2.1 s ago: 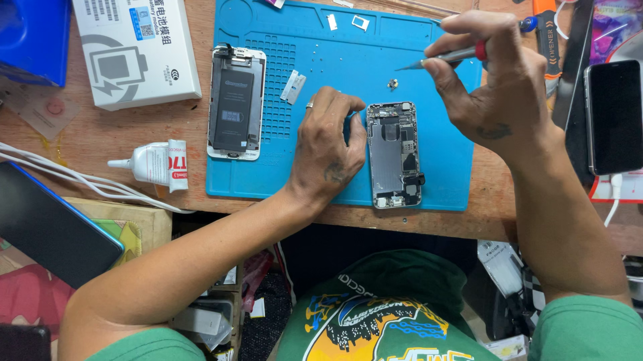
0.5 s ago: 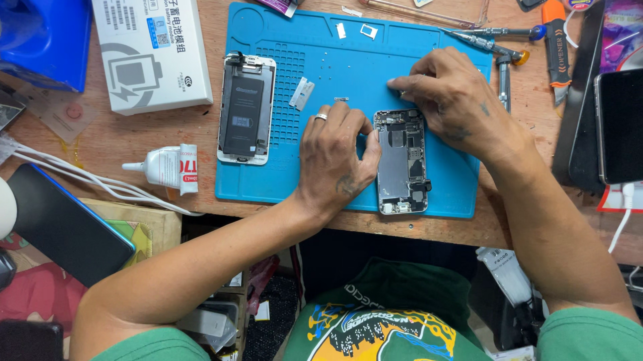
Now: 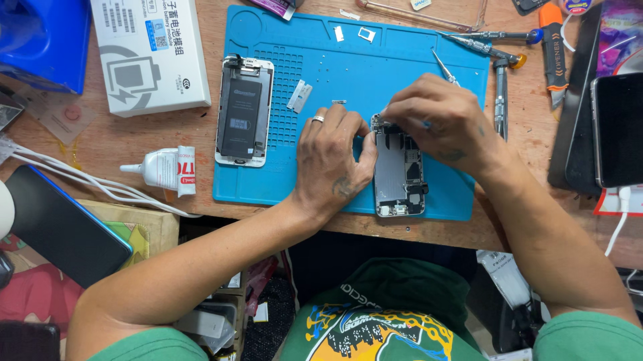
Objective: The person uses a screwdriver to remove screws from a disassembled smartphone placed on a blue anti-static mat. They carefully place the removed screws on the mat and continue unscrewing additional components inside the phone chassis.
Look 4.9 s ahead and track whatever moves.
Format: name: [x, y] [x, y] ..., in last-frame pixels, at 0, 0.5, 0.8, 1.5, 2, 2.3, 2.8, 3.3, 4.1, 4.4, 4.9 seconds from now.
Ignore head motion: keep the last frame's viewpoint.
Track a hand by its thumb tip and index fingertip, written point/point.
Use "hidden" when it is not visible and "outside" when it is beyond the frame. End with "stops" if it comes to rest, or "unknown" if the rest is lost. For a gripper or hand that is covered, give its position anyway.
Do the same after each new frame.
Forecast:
silver screwdriver with red cap: [449, 77] [449, 77] [449, 77] [449, 77] [467, 44] [437, 65] [392, 72] [450, 82] [445, 115] [442, 116] [440, 117]
left hand: [371, 137]/[360, 139] [371, 136]/[360, 138] [371, 136]/[361, 136] [369, 137]/[374, 118] stops
right hand: [393, 122]/[387, 116] [394, 117]/[388, 106] [385, 118]/[386, 108] [456, 113]/[489, 91] [470, 59]/[484, 54] [443, 67]/[451, 55] [395, 70]/[411, 64] [452, 71]/[483, 63] [440, 115]/[465, 99] [438, 114]/[462, 98] [437, 115]/[458, 100]

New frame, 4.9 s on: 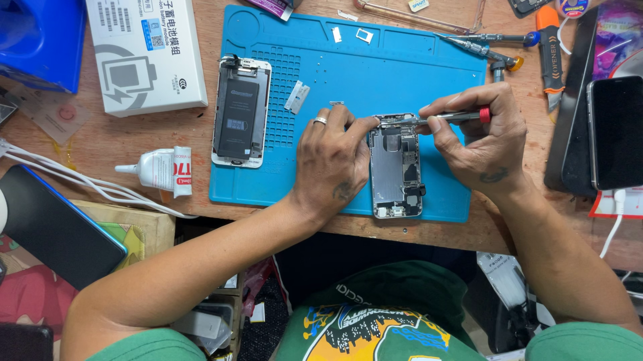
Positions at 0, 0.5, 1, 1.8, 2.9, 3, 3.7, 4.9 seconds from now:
silver screwdriver with red cap: [439, 118] [428, 118] [409, 109] [423, 101] [401, 105] [401, 99] [409, 98] [368, 67]
left hand: [361, 140]/[375, 123] [361, 140]/[375, 121] [361, 138]/[372, 122] [360, 154]/[369, 125] [359, 156]/[367, 124] [358, 157]/[367, 125] [360, 158]/[370, 121] [360, 154]/[366, 134]
right hand: [435, 116]/[456, 102] [416, 120]/[443, 95] [396, 114]/[402, 80] [409, 103]/[433, 78] [394, 114]/[392, 80] [384, 109]/[389, 75] [382, 100]/[390, 81] [357, 70]/[377, 57]

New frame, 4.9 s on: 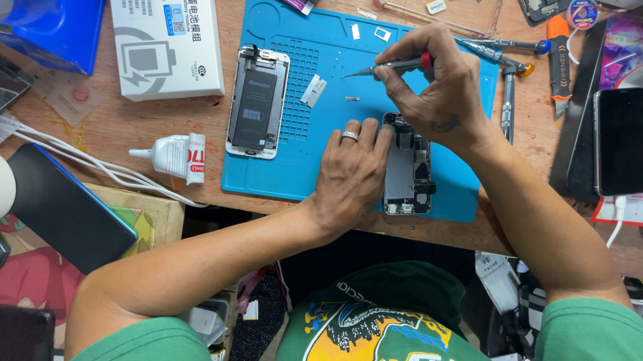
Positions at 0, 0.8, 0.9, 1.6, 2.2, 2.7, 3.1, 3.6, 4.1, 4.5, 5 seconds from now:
silver screwdriver with red cap: [390, 67] [467, 103] [457, 107] [453, 111] [456, 110] [453, 112] [447, 113] [453, 106] [459, 104] [427, 68] [417, 65]
left hand: [375, 152]/[382, 133] [375, 160]/[383, 148] [377, 162]/[383, 147] [375, 162]/[383, 150] [374, 160]/[383, 152] [395, 149]/[388, 126] [393, 140]/[387, 126] [379, 124]/[372, 124] [372, 115]/[358, 119] [367, 131]/[360, 130] [370, 131]/[364, 132]
right hand: [379, 69]/[401, 58] [462, 101]/[482, 86] [455, 106]/[474, 89] [452, 107]/[470, 92] [455, 107]/[472, 92] [457, 106]/[472, 91] [454, 105]/[466, 92] [459, 101]/[474, 87] [462, 98]/[482, 86] [427, 67]/[449, 57] [414, 61]/[438, 51]

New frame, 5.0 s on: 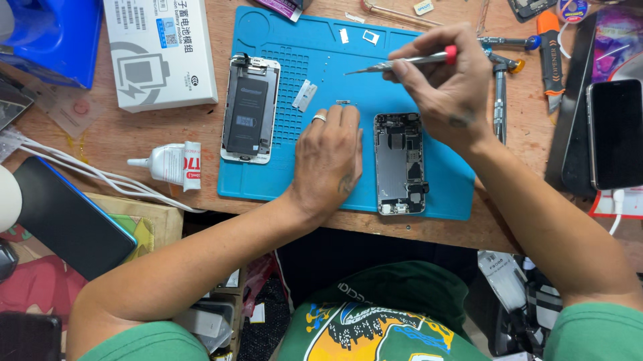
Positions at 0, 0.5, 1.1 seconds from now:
silver screwdriver with red cap: [402, 63] [457, 119] [446, 119]
left hand: [359, 131]/[353, 132] [372, 135]/[365, 129] [378, 137]/[367, 129]
right hand: [399, 59]/[421, 48] [448, 117]/[477, 100] [433, 123]/[461, 102]

